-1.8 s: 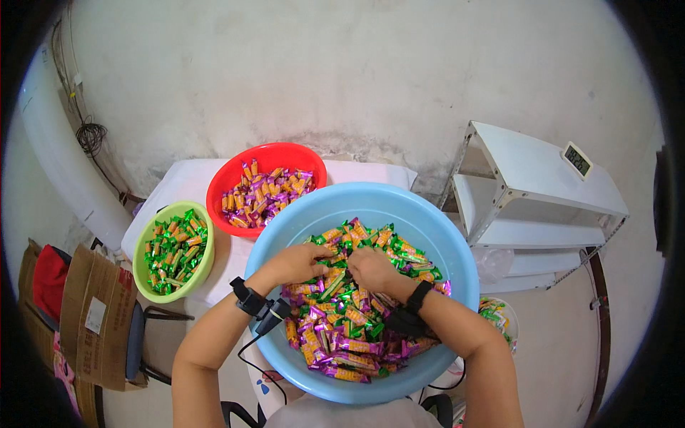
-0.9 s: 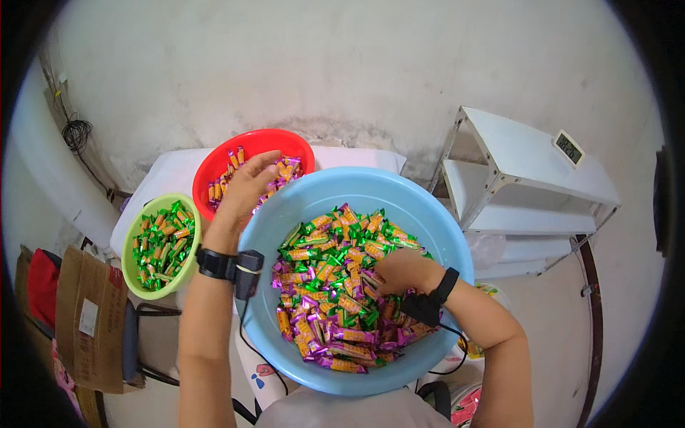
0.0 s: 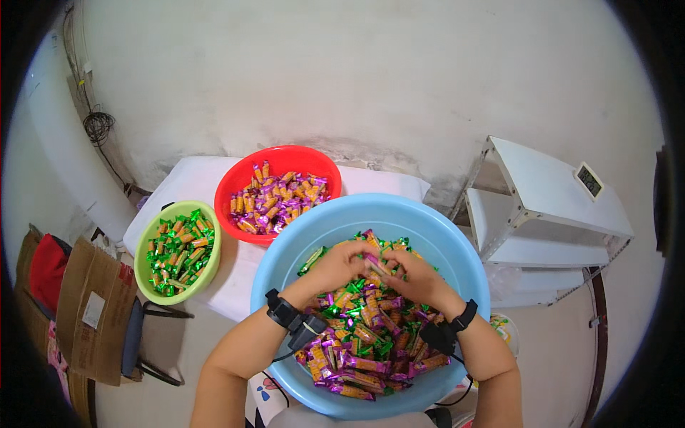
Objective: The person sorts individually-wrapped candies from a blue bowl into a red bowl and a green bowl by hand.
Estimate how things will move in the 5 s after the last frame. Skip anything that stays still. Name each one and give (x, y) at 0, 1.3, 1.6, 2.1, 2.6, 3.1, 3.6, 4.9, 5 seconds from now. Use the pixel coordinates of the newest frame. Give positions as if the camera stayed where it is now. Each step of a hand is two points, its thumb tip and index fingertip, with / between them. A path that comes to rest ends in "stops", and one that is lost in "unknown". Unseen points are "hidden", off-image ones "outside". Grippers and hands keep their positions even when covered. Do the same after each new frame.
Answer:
purple-wrapped candy: hidden hidden (317, 294) (264, 184) hidden hidden hidden hidden hidden
left hand: (367, 265)/(376, 257) (321, 302)/(326, 297) (324, 288)/(327, 284) (259, 180)/(257, 172) (359, 201)/(368, 196) (337, 183)/(350, 177) (386, 261)/(391, 243) unknown
right hand: (383, 279)/(388, 268) (388, 285)/(390, 276) (389, 284)/(392, 277) (397, 275)/(399, 269) (430, 285)/(420, 278) (425, 291)/(416, 287) (405, 254)/(401, 251) (420, 253)/(416, 252) (418, 254)/(415, 253)

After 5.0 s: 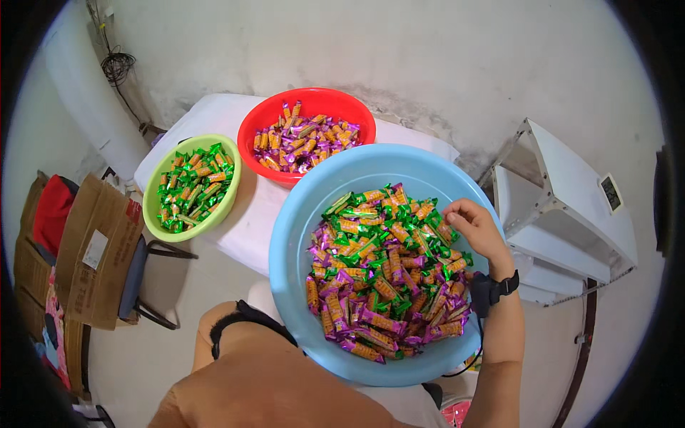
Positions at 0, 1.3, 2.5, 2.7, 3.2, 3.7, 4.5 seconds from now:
purple-wrapped candy: hidden hidden (374, 143) (308, 114) hidden hidden hidden
purple-wrapped candy: hidden hidden hidden hidden (410, 245) (326, 123) hidden
left hand: outside (347, 158)/(351, 143) (367, 154)/(367, 140) (314, 125)/(306, 114) (396, 203)/(402, 193) (326, 132)/(323, 121) (398, 196)/(405, 191)
right hand: (450, 217)/(446, 216) (414, 231)/(416, 216) (424, 226)/(430, 212) (406, 260)/(416, 259) (414, 255)/(424, 248) (397, 249)/(400, 244) (422, 223)/(426, 210)

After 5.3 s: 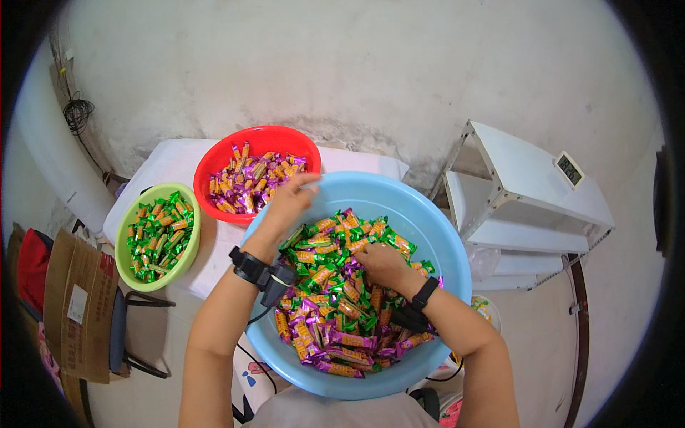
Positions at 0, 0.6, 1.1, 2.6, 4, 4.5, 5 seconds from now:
purple-wrapped candy: hidden (343, 222) (314, 187) hidden hidden hidden hidden
left hand: (314, 189)/(318, 179) (343, 233)/(349, 219) (319, 200)/(322, 187) (298, 194)/(302, 181) (254, 196)/(255, 187) (296, 221)/(300, 201) (363, 290)/(373, 271)
right hand: (367, 264)/(364, 260) (377, 224)/(379, 222) (380, 224)/(382, 223) (381, 244)/(375, 238) (409, 289)/(408, 273) (407, 310)/(397, 302) (401, 290)/(398, 281)

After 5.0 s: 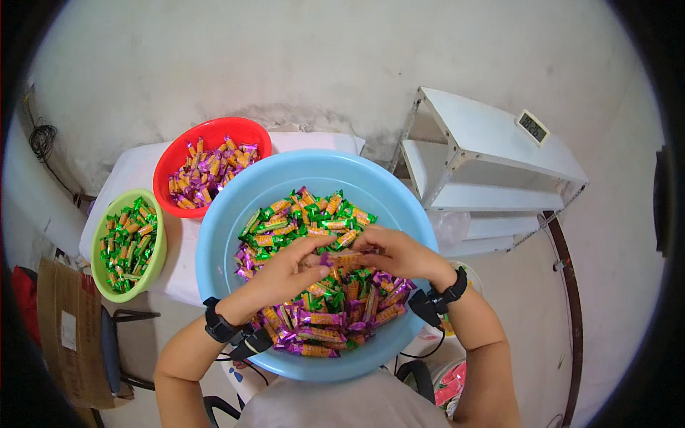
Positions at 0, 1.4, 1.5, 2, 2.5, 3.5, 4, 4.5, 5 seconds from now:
purple-wrapped candy: hidden (370, 270) (370, 276) (229, 173) hidden hidden hidden hidden hidden
purple-wrapped candy: hidden hidden hidden (359, 292) (359, 292) (370, 293) (301, 241) hidden hidden
left hand: (322, 266)/(330, 246) (335, 291)/(344, 264) (347, 293)/(356, 265) (220, 183)/(224, 176) (200, 154)/(200, 149) (307, 296)/(319, 276) (282, 253)/(290, 234) (183, 200)/(186, 194) (187, 193)/(192, 181)
right hand: (364, 263)/(359, 254) (399, 269)/(401, 267) (395, 271)/(398, 269) (393, 271)/(396, 272) (394, 275)/(397, 277) (393, 300)/(393, 288) (371, 286)/(374, 264) (382, 286)/(383, 275) (378, 283)/(378, 273)

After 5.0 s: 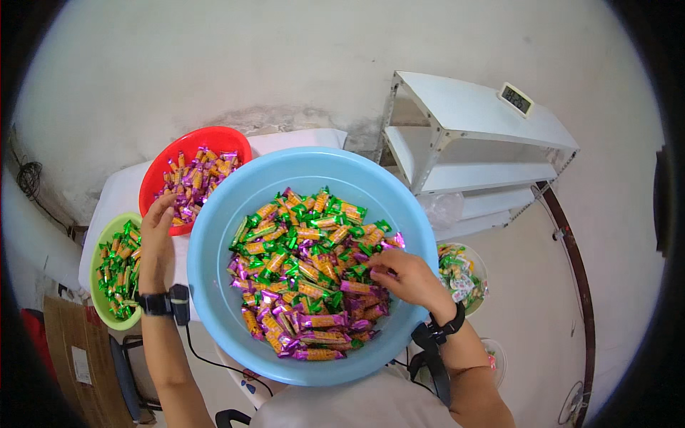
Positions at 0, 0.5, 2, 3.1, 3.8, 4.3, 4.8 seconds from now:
purple-wrapped candy: hidden hidden (369, 298) (261, 228) hidden hidden hidden
purple-wrapped candy: hidden hidden hidden hidden hidden (378, 274) (352, 281)
left hand: (172, 210)/(176, 197) (285, 295)/(295, 277) (162, 196)/(172, 185) (232, 237)/(236, 223) (159, 190)/(159, 181) (229, 268)/(237, 245) (330, 294)/(337, 271)
right hand: (376, 277)/(375, 267) (378, 287)/(376, 277) (378, 288)/(374, 278) (375, 287)/(376, 269) (386, 278)/(387, 263) (387, 280)/(389, 269) (362, 290)/(362, 271)

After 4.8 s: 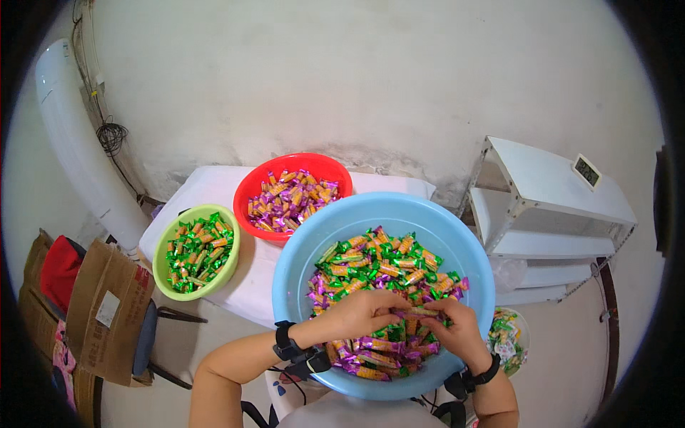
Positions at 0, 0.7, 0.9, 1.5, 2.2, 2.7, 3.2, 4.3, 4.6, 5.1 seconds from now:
left hand: (396, 320)/(407, 302) (263, 203)/(266, 200) (260, 206)/(263, 199) (344, 286)/(357, 270) (300, 213)/(303, 206) (285, 187)/(291, 181) (331, 254)/(343, 243) (269, 222)/(272, 209) (269, 220)/(274, 209) (345, 289)/(358, 278)
right hand: (423, 323)/(427, 307) (438, 317)/(440, 306) (450, 309)/(453, 299) (443, 308)/(436, 298) (436, 324)/(438, 308) (451, 321)/(449, 305) (458, 318)/(456, 309) (432, 323)/(433, 307) (455, 307)/(456, 296) (436, 323)/(427, 299)

